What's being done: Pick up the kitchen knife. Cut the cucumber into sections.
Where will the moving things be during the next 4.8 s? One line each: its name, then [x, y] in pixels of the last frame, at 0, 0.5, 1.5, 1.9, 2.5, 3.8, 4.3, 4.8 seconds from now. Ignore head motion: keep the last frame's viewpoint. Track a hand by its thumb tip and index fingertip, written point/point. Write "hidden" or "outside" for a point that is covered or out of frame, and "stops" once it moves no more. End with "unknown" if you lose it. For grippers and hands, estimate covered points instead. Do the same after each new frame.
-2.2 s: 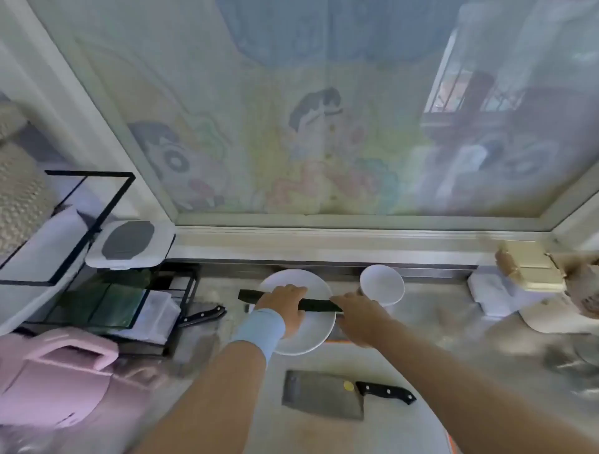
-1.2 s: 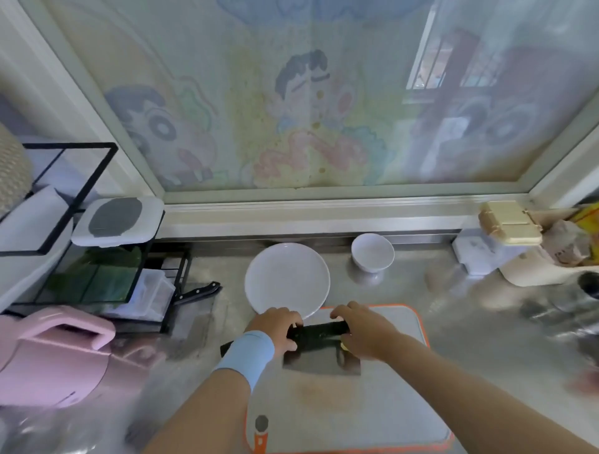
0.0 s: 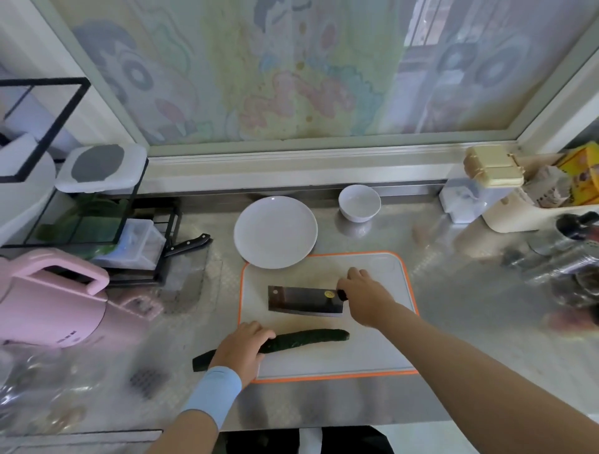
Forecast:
cleaver with black handle: [316, 300] [326, 260] [348, 255] [340, 273] [335, 286] [316, 306] stops
dark green cucumber: [273, 345] [302, 317] [304, 329] [304, 329] [304, 329] [316, 311] [315, 316] [305, 318]
white cutting board with orange rim: [327, 316] [327, 316] [334, 320] [334, 316] [323, 331] stops
left hand: [265, 346]/[277, 329] [297, 326]/[303, 308] [272, 269]/[270, 277] [276, 294]/[266, 273] [274, 297]/[272, 297] [308, 332]/[311, 319] [305, 333]/[312, 318] [302, 324]/[306, 311]
right hand: [357, 300]/[343, 291] [354, 279]/[352, 270] [375, 249]/[387, 266] [365, 263]/[373, 279] [363, 283]/[368, 292] [344, 337]/[339, 321] [357, 346]/[346, 331] [350, 333]/[348, 337]

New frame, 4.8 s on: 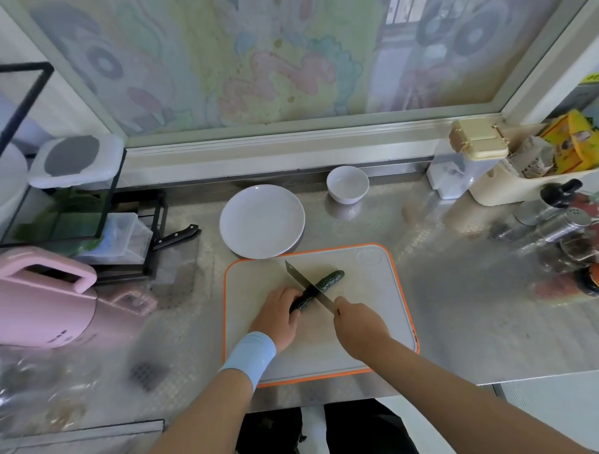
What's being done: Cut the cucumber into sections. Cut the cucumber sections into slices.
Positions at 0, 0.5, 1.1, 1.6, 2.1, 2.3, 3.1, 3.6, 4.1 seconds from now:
cleaver with black handle: [314, 289] [300, 291] [278, 308] [282, 312] [286, 312] [286, 312] [320, 330] [315, 333] [316, 336]
dark green cucumber: [299, 302] [289, 317] [288, 311] [290, 310] [291, 310] [291, 309] [311, 291] [311, 291] [308, 288]
cut cucumber section: hidden hidden hidden hidden hidden hidden [269, 292] [292, 270] [266, 268]
left hand: [296, 308]/[299, 294] [273, 342]/[273, 327] [263, 352]/[260, 338] [266, 351]/[263, 337] [266, 351]/[264, 336] [269, 356]/[262, 341] [262, 297]/[264, 278] [282, 278]/[285, 259] [296, 300]/[295, 285]
right hand: [344, 313]/[342, 316] [319, 316]/[320, 319] [297, 338]/[295, 337] [315, 353]/[300, 333] [318, 351]/[308, 337] [302, 333]/[308, 343] [353, 335]/[344, 327] [344, 310]/[339, 312] [342, 279]/[327, 271]

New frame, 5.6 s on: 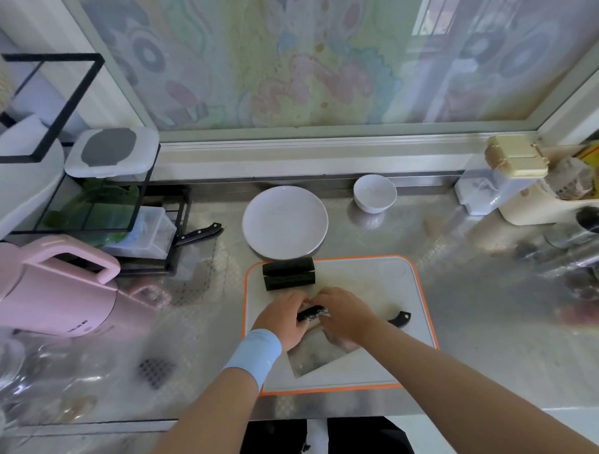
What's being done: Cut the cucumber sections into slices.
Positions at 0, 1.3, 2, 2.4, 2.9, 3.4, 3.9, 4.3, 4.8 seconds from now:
cleaver with black handle: [329, 349] [322, 314] [309, 327] [313, 330] [323, 334] [313, 330] [322, 337] [323, 335] [312, 331]
dark green cucumber: [311, 313] [308, 341] [315, 337] stops
left hand: [307, 318]/[308, 302] [295, 349]/[301, 332] [303, 356]/[315, 344] [304, 363]/[318, 346] [304, 353]/[316, 345] stops
right hand: [324, 311]/[310, 303] [349, 337]/[340, 328] [340, 343]/[329, 331] [352, 346]/[340, 335] [355, 345]/[342, 335] [349, 339]/[340, 335] [358, 347]/[351, 342] [360, 347]/[351, 342] [348, 342]/[344, 342]

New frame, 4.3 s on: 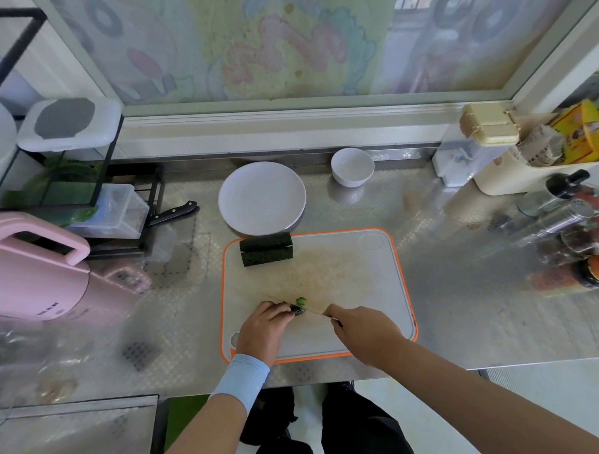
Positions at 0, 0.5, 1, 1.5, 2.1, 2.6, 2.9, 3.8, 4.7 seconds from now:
cleaver with black handle: [303, 309] [294, 304] [303, 313] [301, 310] [299, 311] [305, 312] [298, 310] [298, 311] [290, 309]
right hand: [335, 315]/[327, 311] [324, 311]/[321, 312] [334, 321]/[330, 318] [334, 319]/[333, 321] [323, 316]/[323, 316] [336, 322]/[334, 322] [329, 317]/[330, 320] [330, 323]/[333, 326] [322, 320]/[329, 326]

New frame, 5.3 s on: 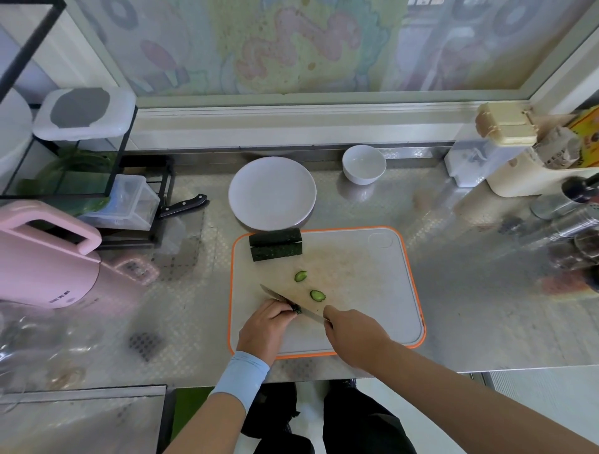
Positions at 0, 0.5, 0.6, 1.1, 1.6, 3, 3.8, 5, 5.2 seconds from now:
cleaver with black handle: [298, 306] [296, 305] [295, 304] [295, 308] [293, 306] [287, 306] [284, 307] [264, 304] [270, 304]
dark green cucumber: [295, 309] [293, 309] [293, 309] [292, 311] [285, 313] [286, 315] [282, 316] [269, 317] [271, 318]
left hand: [286, 323]/[295, 315] [288, 316]/[292, 315] [288, 316]/[293, 315] [286, 318]/[292, 316] [281, 324]/[294, 315] [283, 319]/[286, 317] [282, 318]/[285, 319] [269, 322]/[273, 319] [268, 323]/[271, 321]
right hand: [327, 317]/[335, 325] [325, 318]/[331, 325] [326, 319]/[332, 325] [327, 322]/[335, 328] [320, 320]/[326, 324] [314, 321]/[322, 329] [313, 323]/[322, 332] [293, 326]/[297, 331] [298, 318]/[303, 327]

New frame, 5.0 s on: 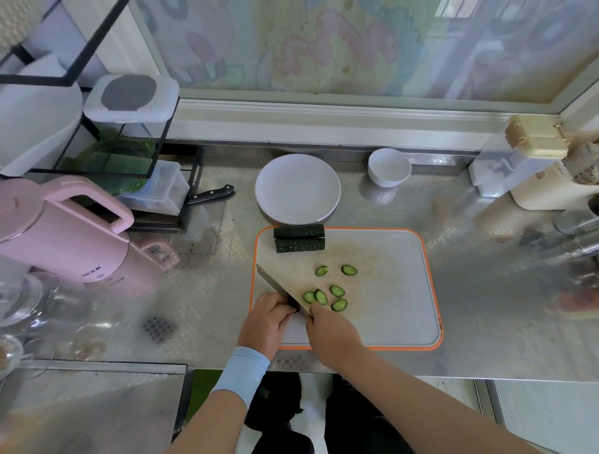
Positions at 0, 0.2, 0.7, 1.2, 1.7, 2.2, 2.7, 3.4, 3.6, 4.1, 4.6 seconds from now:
cleaver with black handle: [286, 294] [293, 294] [312, 300] [346, 283] [315, 295] [306, 297] [310, 312] [304, 302] [301, 297] [302, 296] [301, 302]
dark green cucumber: [291, 307] [292, 308] [276, 302] [293, 306] [306, 308] [307, 308] [306, 308] [305, 307] [306, 307] [304, 306] [300, 307]
cucumber slices: [331, 289] [331, 289] [335, 288] [349, 270] [346, 278] stops
left hand: [291, 311]/[294, 310] [288, 313]/[291, 312] [276, 306]/[276, 294] [293, 309]/[293, 300] [301, 316]/[305, 308] [303, 311]/[303, 310] stops
right hand: [314, 317]/[317, 323] [319, 310]/[323, 319] [337, 323]/[345, 335] [372, 301]/[379, 312] [344, 311]/[341, 316] [337, 313]/[327, 306] [341, 337]/[329, 317] [339, 329]/[333, 328] [332, 324]/[332, 326] [329, 317]/[335, 328] [336, 330]/[335, 332]

